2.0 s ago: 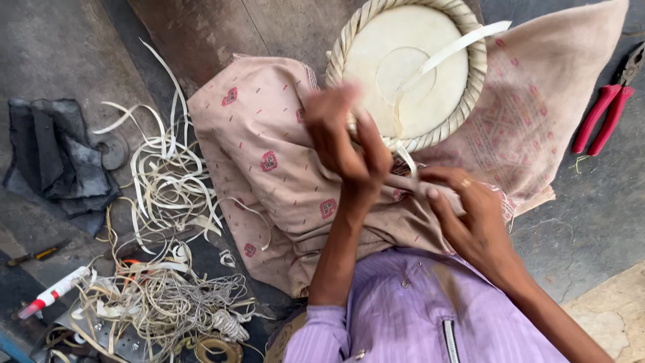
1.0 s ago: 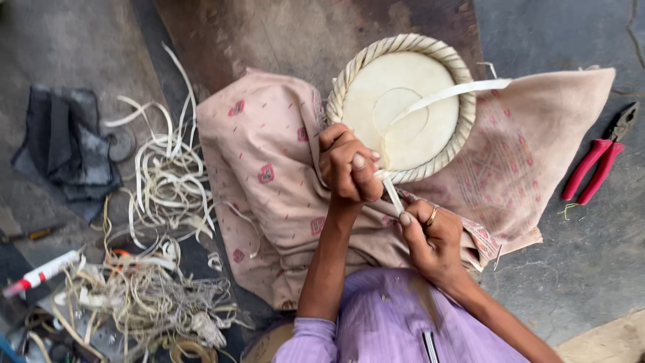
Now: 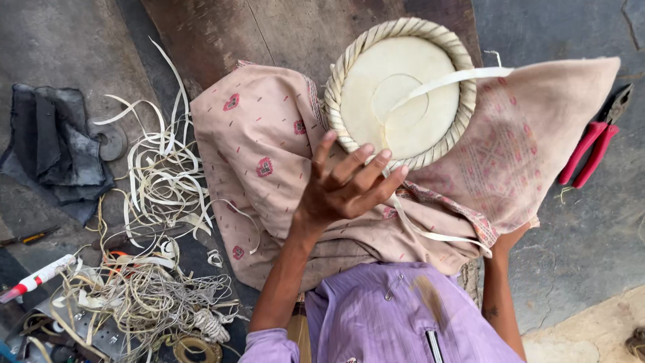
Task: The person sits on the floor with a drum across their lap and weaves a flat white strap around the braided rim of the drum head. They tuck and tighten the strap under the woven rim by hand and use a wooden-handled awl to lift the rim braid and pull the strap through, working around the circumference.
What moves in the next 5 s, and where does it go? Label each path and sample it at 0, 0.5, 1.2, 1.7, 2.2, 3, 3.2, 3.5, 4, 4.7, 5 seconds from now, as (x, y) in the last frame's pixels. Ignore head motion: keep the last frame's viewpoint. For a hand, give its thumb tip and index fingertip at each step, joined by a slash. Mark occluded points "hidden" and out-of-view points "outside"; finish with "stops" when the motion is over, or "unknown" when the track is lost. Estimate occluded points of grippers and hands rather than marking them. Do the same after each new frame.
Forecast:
drum with braided rim: (400, 94) (400, 94) (400, 94) (402, 97) (403, 98) (396, 108) (399, 108) (393, 109) (383, 128) (392, 104) (399, 102)
flat white strap: (418, 231) (347, 247) (333, 200) stops
wooden-handled awl: hidden hidden (506, 221) (462, 230) (474, 204) (440, 265) (440, 280) (420, 279) (418, 221) (451, 209) (445, 201)
left hand: (392, 174)/(399, 169) (364, 231)/(364, 224) (328, 191)/(333, 179) (386, 167)/(380, 161) (384, 167)/(382, 161) (376, 178)/(376, 175) (377, 186)/(381, 183) (370, 186)/(375, 184) (388, 199)/(385, 193) (362, 97)/(358, 56) (347, 82)/(356, 54)
right hand: (498, 175)/(524, 171) (487, 195)/(508, 193) (512, 250)/(533, 231) (473, 264)/(481, 222) (494, 234)/(487, 188) (445, 300)/(456, 266) (435, 306)/(450, 277) (422, 295)/(439, 266) (416, 245)/(432, 217) (446, 229)/(467, 204) (441, 222)/(461, 198)

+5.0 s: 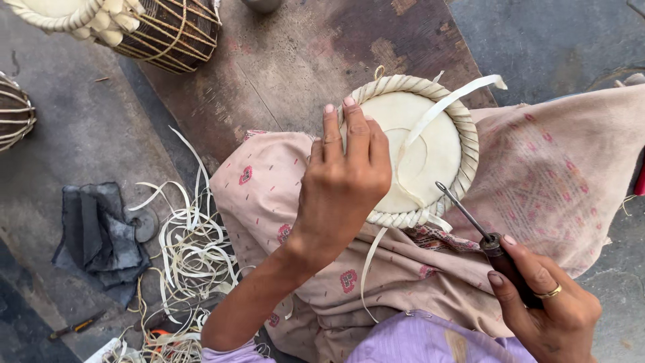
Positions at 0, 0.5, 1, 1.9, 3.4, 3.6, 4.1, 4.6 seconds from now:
drum with braided rim: (413, 151) (400, 150) (405, 149) (409, 148) (346, 118) (376, 137) (411, 142) (413, 144)
wooden-handled awl: (492, 245) (509, 245) (510, 247) (532, 224) (431, 65) (458, 83) (541, 236) (561, 238)
left hand: (354, 142)/(358, 115) (352, 139)/(354, 120) (352, 136)/(365, 104) (362, 138)/(388, 67) (313, 99)/(324, 66) (380, 100)/(346, 43) (407, 109)/(379, 57) (407, 107)/(381, 68)
right hand: (493, 270)/(510, 241) (512, 267)/(530, 241) (511, 272)/(531, 241) (526, 249)/(556, 212) (414, 116)/(448, 55) (450, 137)/(481, 80) (565, 269)/(557, 220) (602, 273)/(568, 221)

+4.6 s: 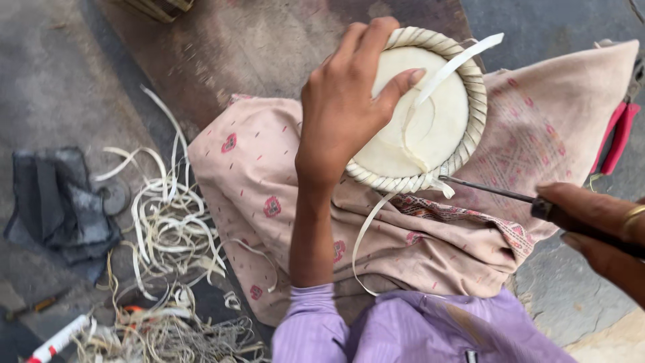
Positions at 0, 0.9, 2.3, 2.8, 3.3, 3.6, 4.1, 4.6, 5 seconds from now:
drum with braided rim: (418, 113) (413, 112) (401, 99) stops
flat white strap: (441, 75) (441, 75) (437, 114) (304, 119) (231, 102) (406, 88) (346, 72) (341, 62) (341, 57)
wooden-handled awl: (542, 209) (513, 269) (459, 215) (455, 211) (457, 209) (455, 211) (453, 211) (446, 214) (445, 215)
left hand: (416, 73)/(393, 30) (408, 77)/(383, 29) (422, 123)/(393, 113) (101, 58)/(167, 84) outside/(70, 230) (385, 150)/(396, 139) (411, 172)/(410, 157) (410, 184)/(413, 166) (412, 186)/(413, 171)
right hand: (576, 239)/(550, 193) (535, 306)/(531, 266) (459, 230)/(474, 211) (456, 226)/(471, 204) (456, 223)/(472, 202) (463, 230)/(466, 198) (473, 231)/(461, 198) (473, 224)/(445, 200) (472, 225)/(445, 200)

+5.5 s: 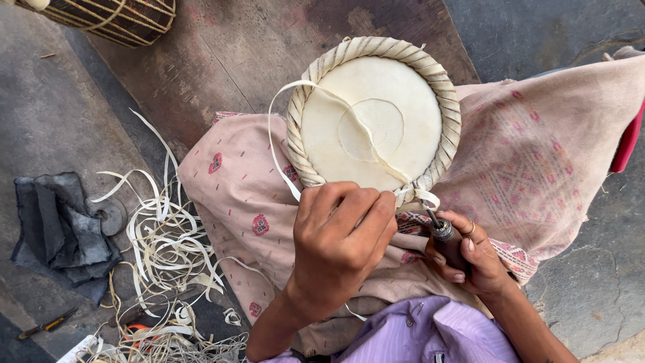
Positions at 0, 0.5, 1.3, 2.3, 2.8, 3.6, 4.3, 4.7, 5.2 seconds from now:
drum with braided rim: (374, 122) (374, 122) (374, 122) (374, 122) (374, 122) (372, 117) (405, 113) (321, 98) (366, 109)
flat white strap: (307, 84) (303, 85) (294, 113) (294, 108) (286, 92) (280, 54) (452, 94) (364, 183) (402, 204)
wooden-handled awl: (442, 231) (444, 231) (444, 232) (445, 234) (448, 234) (448, 238) (479, 257) (527, 316) (552, 255)
left hand: (391, 217)/(391, 199) (393, 214)/(395, 196) (387, 206)/(394, 182) (392, 204)/(398, 189) (407, 201)/(424, 168) (405, 201)/(424, 179) (376, 184)/(364, 197) (270, 140)/(259, 138) (346, 166)/(337, 154)
right hand: (470, 241)/(441, 215) (471, 242)/(442, 216) (471, 243)/(441, 216) (470, 242)/(443, 215) (474, 244)/(444, 217) (470, 251)/(438, 225) (469, 275)/(483, 277) (520, 313)/(523, 314) (627, 200)/(596, 209)

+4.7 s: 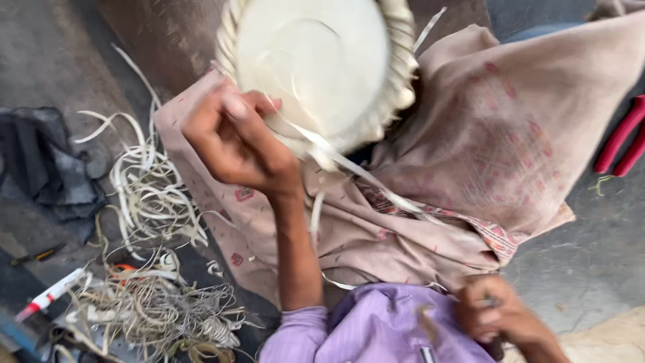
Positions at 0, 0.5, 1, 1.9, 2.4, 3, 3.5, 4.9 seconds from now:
drum with braided rim: (314, 66) (360, 84) (371, 82) (370, 84) (368, 80) (367, 81) (369, 81) (367, 86)
flat white strap: (348, 164) (382, 191) (367, 180) (371, 191) (350, 118) (363, 159) (376, 191) (339, 131)
wooden-handled awl: (489, 302) (527, 249) hidden hidden hidden hidden hidden hidden
left hand: (254, 107)/(243, 103) (331, 144)/(323, 131) (354, 168)/(361, 150) (351, 170)/(351, 170) (358, 172)/(349, 174) (311, 150)/(333, 143) (360, 182)/(351, 172) (373, 186)/(364, 181)
right hand: (482, 299)/(486, 299) (612, 207)/(580, 212) (521, 187)/(528, 170) (384, 202)/(387, 202) (384, 198)/(387, 203) (389, 189)/(390, 197) (382, 185)/(390, 193) (377, 193)/(387, 200)

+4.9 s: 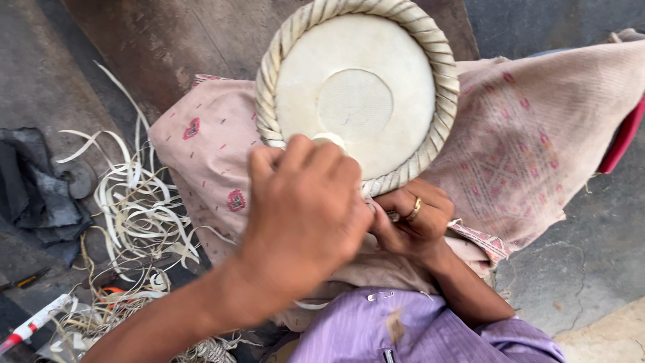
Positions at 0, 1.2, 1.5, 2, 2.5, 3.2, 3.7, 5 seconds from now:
drum with braided rim: (357, 96) (365, 71) (360, 79) (360, 81) (351, 80) (351, 79) (343, 84) (341, 83)
flat white strap: (331, 141) (401, 149) (398, 153) (405, 158) (404, 176) (403, 189) (436, 203) (412, 235)
left hand: (368, 196)/(358, 191) (310, 148)/(309, 138) (324, 155)/(306, 152) (319, 144)/(312, 139) (326, 153)/(315, 153) (342, 176)/(346, 149) (325, 170)/(334, 151) (329, 197)/(352, 174)
right hand: (371, 202)/(382, 209) (434, 209)/(431, 219) (429, 200)/(440, 182) (422, 195)/(413, 196) (489, 213)/(474, 197) (441, 219)/(441, 208) (516, 266)/(512, 256) (404, 200)/(408, 210)

